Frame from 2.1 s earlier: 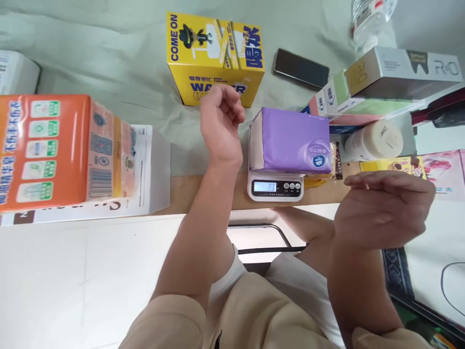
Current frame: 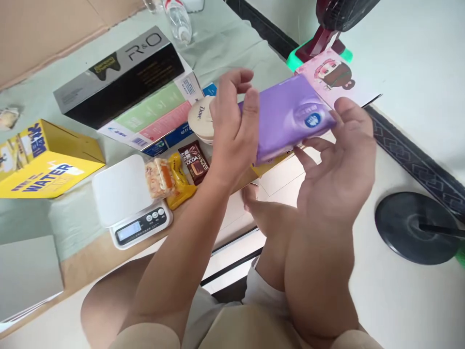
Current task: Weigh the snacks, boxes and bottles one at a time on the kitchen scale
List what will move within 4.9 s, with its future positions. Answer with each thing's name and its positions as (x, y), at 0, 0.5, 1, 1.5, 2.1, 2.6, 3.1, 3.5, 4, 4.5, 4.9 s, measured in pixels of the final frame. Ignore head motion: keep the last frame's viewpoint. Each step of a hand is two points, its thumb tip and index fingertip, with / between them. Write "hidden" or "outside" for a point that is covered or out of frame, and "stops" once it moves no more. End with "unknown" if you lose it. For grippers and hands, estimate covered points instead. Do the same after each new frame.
purple tissue pack: (291, 116) (290, 128) stops
yellow COME ON WATER box: (47, 160) (47, 160) (47, 160) (47, 160) (48, 169) outside (75, 186) (44, 207) stops
left hand: (258, 86)/(257, 86) (265, 169)/(264, 151) (66, 233)/(107, 232) (7, 223)/(34, 218) (20, 225)/(13, 224) (7, 235)/(2, 244) (6, 220)/(21, 223) (7, 213)/(25, 222) (10, 214)/(27, 232) (5, 210)/(20, 222) (34, 216)/(21, 229)
right hand: (345, 128)/(330, 103) (380, 137)/(353, 125) unknown

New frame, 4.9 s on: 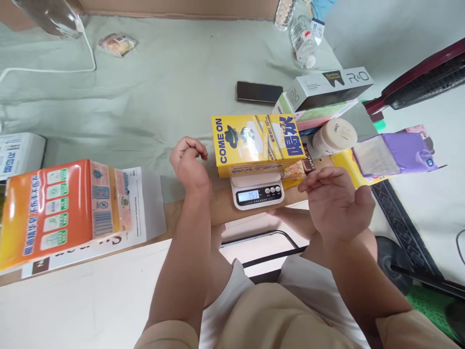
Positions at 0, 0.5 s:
left hand: (196, 145)/(202, 152) (202, 128)/(211, 124)
right hand: (370, 183)/(320, 179) (318, 165)/(310, 162)

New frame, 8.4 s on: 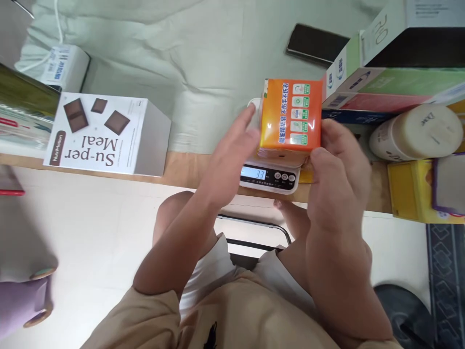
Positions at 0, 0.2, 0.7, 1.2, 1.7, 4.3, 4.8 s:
orange soap multipack: (291, 118) (289, 115) (289, 115) (289, 115) (289, 115) hidden outside
left hand: (253, 125)/(265, 108) (238, 115)/(235, 112) (215, 122)/(198, 159) (256, 118)/(211, 161) (208, 88)/(229, 148) unknown

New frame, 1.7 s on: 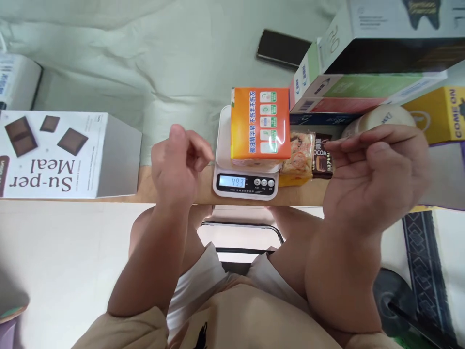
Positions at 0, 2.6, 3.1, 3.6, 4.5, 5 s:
orange soap multipack: (259, 127) hidden outside stops
white Super Meal box: (65, 155) (65, 155) (65, 155) (65, 155) (109, 153) (150, 123)
right hand: (360, 148)/(362, 141) outside outside outside (109, 146)/(92, 120) unknown

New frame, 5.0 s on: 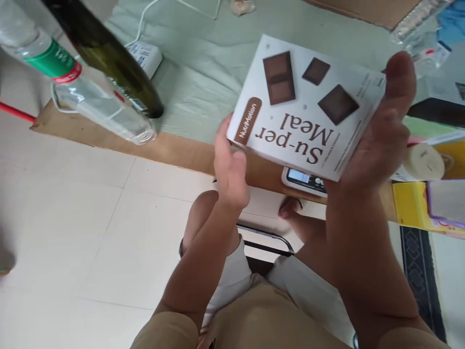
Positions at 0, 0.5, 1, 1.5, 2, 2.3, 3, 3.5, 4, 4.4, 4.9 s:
white Super Meal box: (307, 109) (322, 133) (326, 131) (325, 131) (325, 131) (325, 131) (325, 131) (320, 132) (313, 134) (315, 133) (324, 102)
left hand: (239, 151)/(240, 116) (289, 144)/(292, 120) (315, 152)/(306, 124) (273, 136)/(274, 124) (255, 169)/(272, 176) (264, 206)/(271, 206) (285, 151)/(297, 172) (311, 99)/(300, 105) (315, 109)/(299, 112) (308, 116)/(297, 115) (308, 94)/(301, 99)

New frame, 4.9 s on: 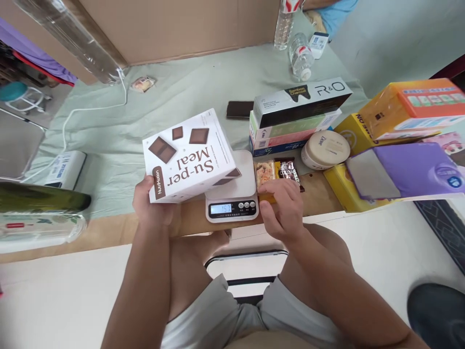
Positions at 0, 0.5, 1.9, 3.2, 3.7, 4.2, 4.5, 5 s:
white Super Meal box: (190, 157) (184, 141) (227, 116) stops
clear bottle with green label: (42, 229) (42, 229) (42, 229) outside outside (238, 144) (232, 144) (231, 147)
left hand: (154, 171)/(169, 164) (156, 151)/(167, 150) unknown
right hand: (263, 199)/(258, 195) (258, 201)/(254, 197) (256, 197)/(252, 194) (65, 245)/(49, 231) (64, 257)/(50, 231) (226, 188)/(231, 176) (236, 183)/(242, 171) (269, 191)/(267, 184)

